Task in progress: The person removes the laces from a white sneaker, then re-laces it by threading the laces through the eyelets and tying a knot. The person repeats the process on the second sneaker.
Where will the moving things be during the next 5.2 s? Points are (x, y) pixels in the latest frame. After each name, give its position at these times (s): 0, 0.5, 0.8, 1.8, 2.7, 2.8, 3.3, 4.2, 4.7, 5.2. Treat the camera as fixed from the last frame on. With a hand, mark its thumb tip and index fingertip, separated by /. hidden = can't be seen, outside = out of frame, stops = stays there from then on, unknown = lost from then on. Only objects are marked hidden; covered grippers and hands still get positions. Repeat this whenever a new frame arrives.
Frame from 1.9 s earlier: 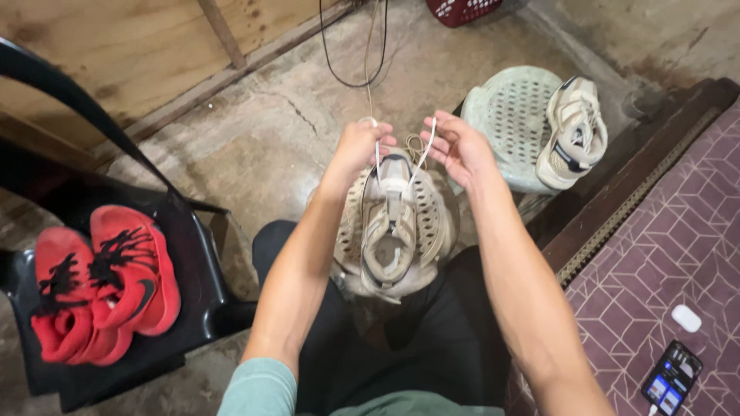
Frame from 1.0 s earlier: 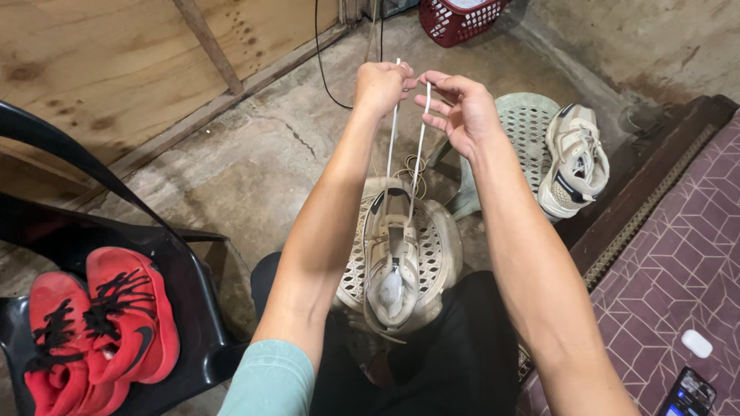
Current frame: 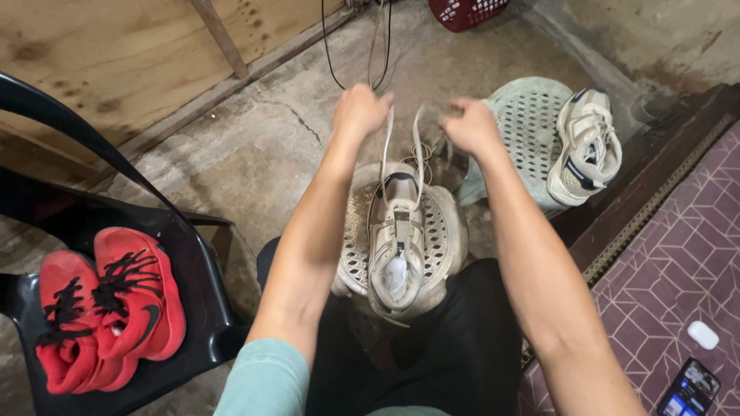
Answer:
white shoelace: (419, 162) (408, 209) (415, 213) (427, 176) (431, 205) (431, 220) (440, 227) (395, 232) (397, 229) (411, 229)
white sneaker with navy trim: (397, 240) (401, 247) (405, 251) (396, 253) (396, 253) (396, 253) (396, 253) (396, 259) (396, 261) (392, 305)
left hand: (392, 94)/(370, 103) (396, 206)/(381, 197) (400, 213)/(377, 196) (432, 88)/(432, 104) (407, 104)/(386, 89) (414, 149)/(402, 100) (385, 199)/(385, 203) (354, 208)/(365, 218) (357, 208)/(367, 216) (421, 217)/(420, 206)
right hand: (444, 119)/(449, 106) (419, 201)/(426, 205) (439, 185)/(440, 194) (442, 111)/(435, 106) (459, 95)/(451, 96) (447, 138)/(440, 138) (489, 180)/(486, 181) (418, 237)/(419, 233) (419, 235)/(422, 231) (433, 215)/(424, 202)

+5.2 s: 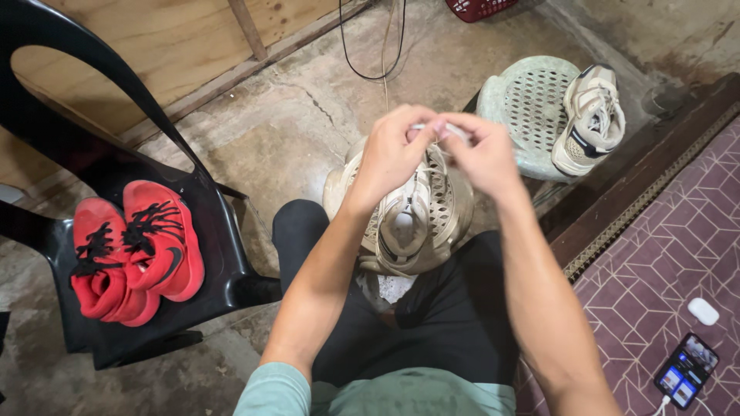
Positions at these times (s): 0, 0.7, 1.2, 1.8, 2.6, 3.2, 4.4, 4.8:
white shoelace: (423, 144) (401, 169) (408, 163) (409, 161) (409, 161) (408, 162) (383, 164) (406, 161)
white sneaker with navy trim: (404, 211) (406, 201) (406, 195) stops
left hand: (434, 126)/(433, 121) (403, 175)/(390, 166) (390, 165)/(394, 165) (389, 164)/(395, 163) (392, 163)/(393, 162) (385, 166)/(388, 163) (307, 134)/(311, 137) (396, 172)/(392, 168)
right hand: (443, 133)/(436, 124) (414, 174)/(413, 170) (409, 173)/(411, 169) (408, 171)/(410, 167) (405, 171)/(407, 165) (410, 177)/(414, 164) (413, 181)/(442, 151) (408, 180)/(433, 150)

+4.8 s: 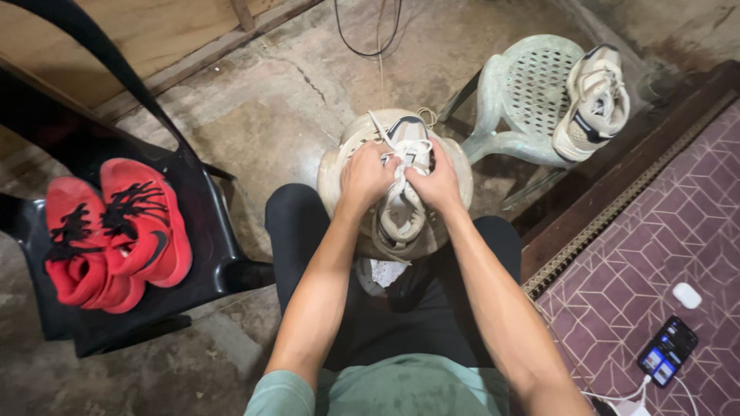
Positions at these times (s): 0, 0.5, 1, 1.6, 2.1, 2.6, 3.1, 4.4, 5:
white shoelace: (405, 150) (392, 153) (403, 148) (396, 153) (395, 150) (390, 154) (392, 146) (419, 137) (403, 149)
left hand: (394, 162)/(391, 157) (359, 157)/(352, 160) (394, 137)/(380, 147) (387, 126)/(388, 131) (404, 102)/(413, 100) (336, 84)/(356, 80) (345, 93)/(367, 95) (426, 154)/(425, 151) (361, 117)/(363, 112)
right hand: (407, 170)/(433, 139) (415, 167)/(433, 140) (414, 167)/(432, 142) (411, 171)/(429, 145) (414, 127)/(412, 128) (424, 136)/(433, 109) (408, 141)/(410, 142) (409, 172)/(433, 145) (424, 163)/(433, 150)

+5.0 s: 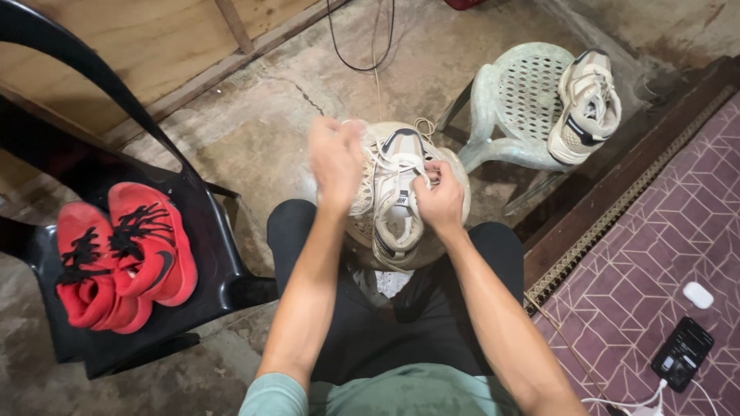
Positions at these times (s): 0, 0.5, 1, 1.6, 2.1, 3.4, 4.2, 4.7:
white shoelace: (399, 162) (376, 161) (377, 159) (405, 166) (437, 169) (400, 171) (406, 167) (414, 170)
left hand: (355, 132)/(357, 128) (418, 175)/(413, 172) (420, 176)/(419, 171) (420, 172)/(417, 166) (415, 175)/(412, 168) (409, 186)/(398, 160) (412, 191)/(396, 167) (407, 185)/(393, 164)
right hand: (419, 175)/(429, 162) (432, 179)/(427, 174) (433, 177)/(428, 172) (432, 164)/(428, 163) (540, 130)/(542, 132) (429, 175)/(428, 178) (445, 174)/(438, 157) (456, 180)/(454, 189)

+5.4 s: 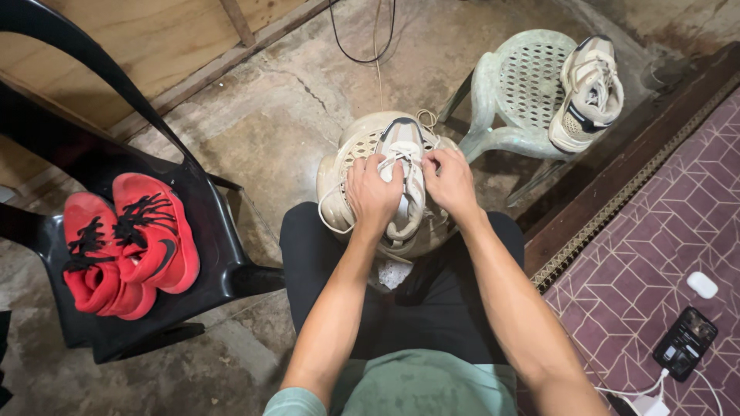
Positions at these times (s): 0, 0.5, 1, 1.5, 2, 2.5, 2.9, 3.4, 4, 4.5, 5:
white shoelace: (406, 156) (403, 154) (410, 155) (426, 144) (423, 139) (416, 161) (411, 143) (413, 151) (405, 153) (407, 161) (398, 159)
left hand: (399, 165)/(384, 158) (384, 157)/(377, 157) (381, 155)/(365, 140) (431, 171)/(426, 158) (428, 132)/(440, 130) (335, 104)/(352, 103) (410, 128)/(416, 118) (402, 137)/(402, 130) (387, 146)/(383, 151) (392, 172)/(384, 157) (375, 161)/(379, 158)
right hand: (425, 162)/(426, 160) (428, 164)/(434, 169) (471, 152)/(465, 150) (461, 134)/(441, 130) (450, 130)/(435, 125) (476, 141)/(474, 134) (430, 155)/(422, 131) (434, 149)/(428, 145) (424, 141)/(423, 142) (408, 167)/(408, 165) (394, 170)/(395, 163)

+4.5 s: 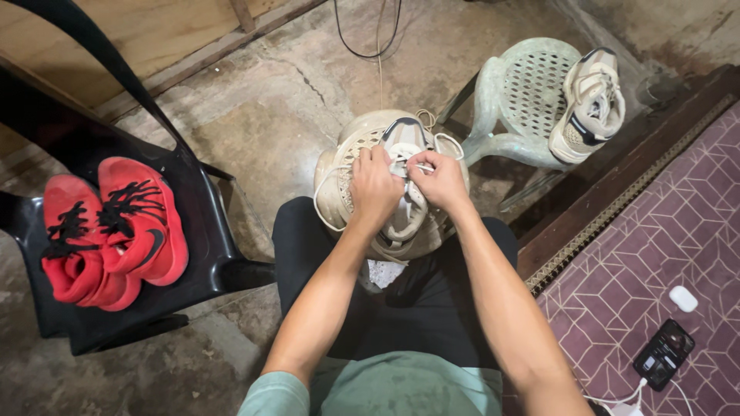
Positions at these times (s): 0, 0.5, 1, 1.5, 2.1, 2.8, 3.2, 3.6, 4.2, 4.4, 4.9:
white shoelace: (408, 162) (400, 159) (397, 156) (391, 157) (384, 155) (404, 160) (384, 158) (398, 157) (386, 160) (390, 160) (395, 159)
left hand: (394, 172)/(387, 157) (376, 161)/(381, 157) (378, 161)/(382, 158) (381, 162)/(386, 160) (353, 143)/(357, 140) (390, 168)/(388, 163) (331, 139)/(341, 135) (383, 162)/(382, 157) (352, 165)/(344, 173) (354, 144)/(346, 157) (379, 156)/(376, 160)
right hand: (410, 168)/(410, 166) (396, 171)/(397, 163) (396, 163)/(396, 157) (396, 164)/(400, 160) (400, 177)/(407, 150) (411, 177)/(430, 147) (414, 175)/(432, 145) (415, 174)/(430, 147) stops

